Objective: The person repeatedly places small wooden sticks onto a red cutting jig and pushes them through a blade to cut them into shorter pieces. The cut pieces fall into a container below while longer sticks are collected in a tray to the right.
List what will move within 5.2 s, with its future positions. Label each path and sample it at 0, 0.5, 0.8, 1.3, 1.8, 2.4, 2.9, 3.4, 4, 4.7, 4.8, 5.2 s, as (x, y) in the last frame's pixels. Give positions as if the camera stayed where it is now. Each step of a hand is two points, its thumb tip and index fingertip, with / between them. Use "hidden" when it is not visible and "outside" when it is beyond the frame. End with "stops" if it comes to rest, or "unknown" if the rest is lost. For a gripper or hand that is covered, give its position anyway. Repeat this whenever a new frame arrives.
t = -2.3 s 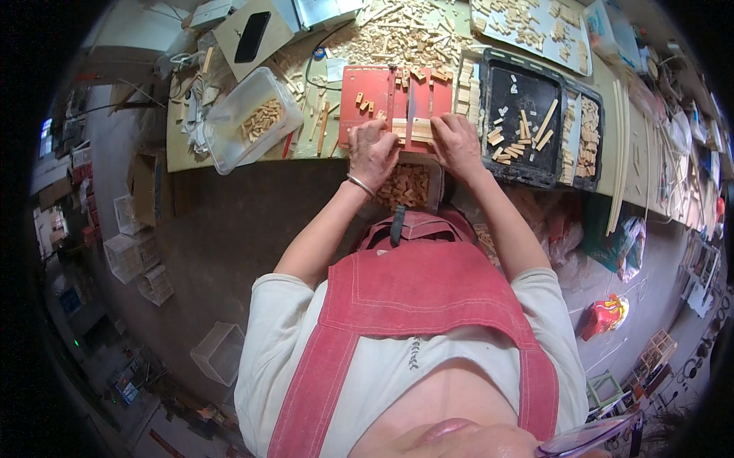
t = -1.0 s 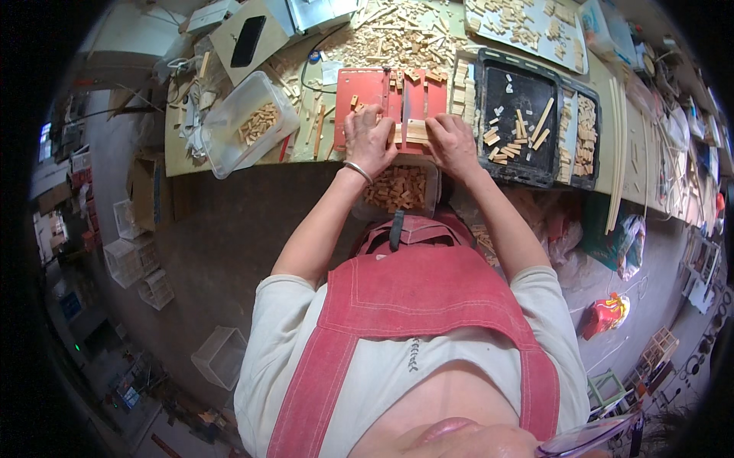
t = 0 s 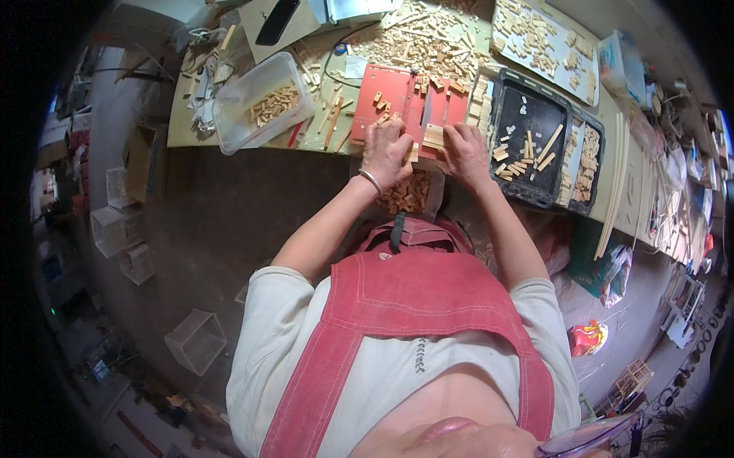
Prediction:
bundle of short wooden sticks: (435, 137) (437, 136) (436, 136) (421, 142) (426, 145) (428, 146) (426, 146) (426, 146) (426, 146) (418, 139) stops
single short wooden stick: hidden hidden hidden hidden (427, 134) (431, 133) (429, 128) (428, 124) (431, 116) (417, 129) (417, 130) hidden
left hand: (407, 162)/(407, 145) (405, 167)/(408, 146) (403, 168)/(407, 148) (401, 160)/(406, 143) (405, 147)/(413, 138) (405, 147)/(412, 138) (404, 146)/(412, 138) (405, 147)/(411, 139) (405, 146)/(411, 138) (404, 144)/(412, 136) (404, 144)/(411, 135) (404, 148)/(410, 125)
right hand: (443, 149)/(446, 129) (445, 148)/(448, 128) (444, 148)/(447, 127) (431, 150)/(431, 132) (440, 143)/(441, 130) (446, 143)/(447, 137) (441, 132)/(441, 131) (441, 130)/(442, 128) (442, 122)/(445, 124) (431, 142)/(428, 131) stops

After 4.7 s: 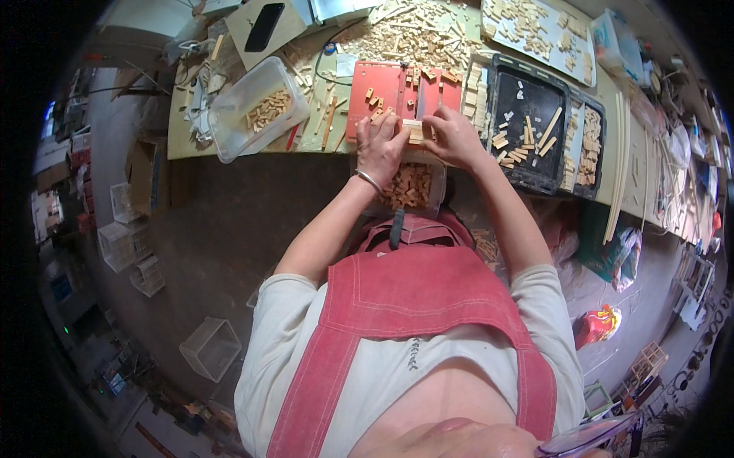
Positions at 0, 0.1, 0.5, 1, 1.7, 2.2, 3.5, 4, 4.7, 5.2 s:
bundle of short wooden sticks: (415, 133) (415, 133) (415, 132) (417, 134) (418, 118) (417, 130) (418, 111) (420, 102) (422, 134) (412, 133)
left hand: (401, 139)/(408, 130) (401, 139)/(408, 129) (402, 142)/(406, 119) (401, 143)/(404, 121) (402, 126)/(406, 104) (401, 137)/(404, 117) (403, 119)/(407, 98) (405, 114)/(407, 88) (402, 168)/(402, 139) (403, 143)/(404, 121)
right hand: (428, 134)/(425, 124) (429, 138)/(424, 122) (425, 138)/(422, 126) (428, 145)/(430, 124) (431, 127)/(432, 112) (431, 136)/(431, 124) (433, 117)/(432, 106) (432, 107)/(432, 97) (430, 143)/(432, 127) (416, 144)/(418, 122)

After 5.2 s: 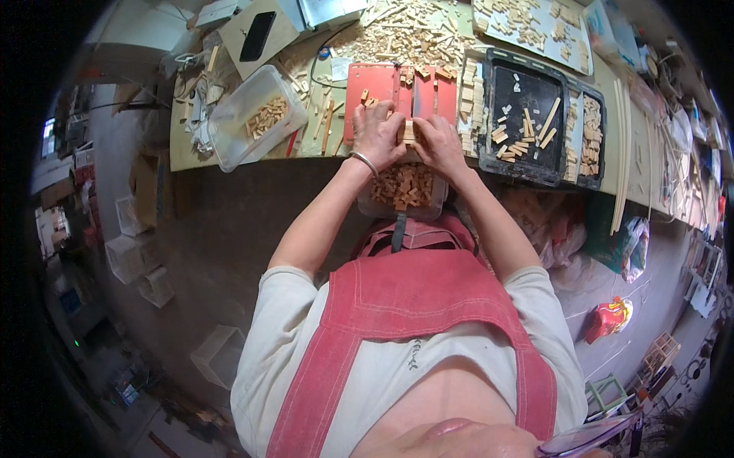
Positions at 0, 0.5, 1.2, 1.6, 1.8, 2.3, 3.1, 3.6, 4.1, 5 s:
bundle of short wooden sticks: (409, 132) (411, 126) (412, 109) (412, 98) (411, 100) (410, 155) (405, 179) hidden hidden hidden
left hand: (401, 143)/(401, 121) (400, 137)/(401, 115) (401, 117)/(401, 97) (401, 109)/(402, 85) (401, 114)/(401, 89) (395, 162)/(415, 150) (401, 180)/(412, 174) (359, 171)/(346, 156) (339, 138)/(330, 131) (357, 202)/(348, 204)
right hand: (415, 142)/(415, 121) (419, 137)/(418, 123) (420, 118)/(420, 106) (418, 110)/(420, 96) (423, 106)/(425, 92) (421, 162)/(419, 146) (422, 173)/(413, 164) (468, 197)/(466, 189) (520, 189)/(520, 183) (527, 143)/(536, 137)

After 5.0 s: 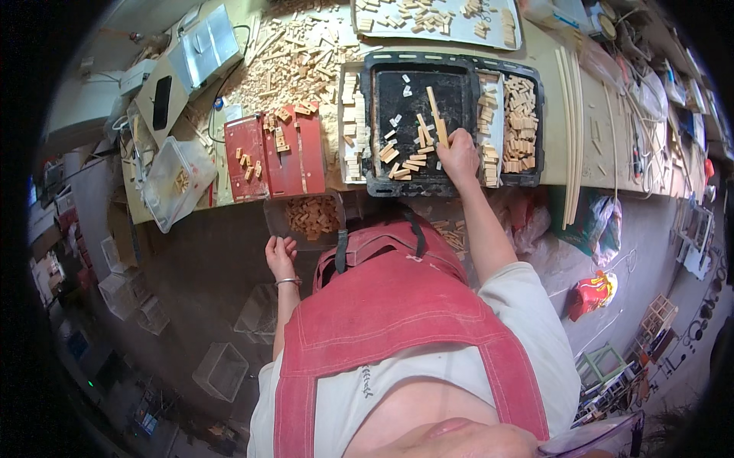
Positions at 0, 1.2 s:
pair of longer wooden sticks: (438, 119) (402, 177)
left hand: (277, 236)/(274, 235) (403, 195)/(406, 185)
right hand: (440, 145)/(452, 137) (402, 207)/(402, 202)

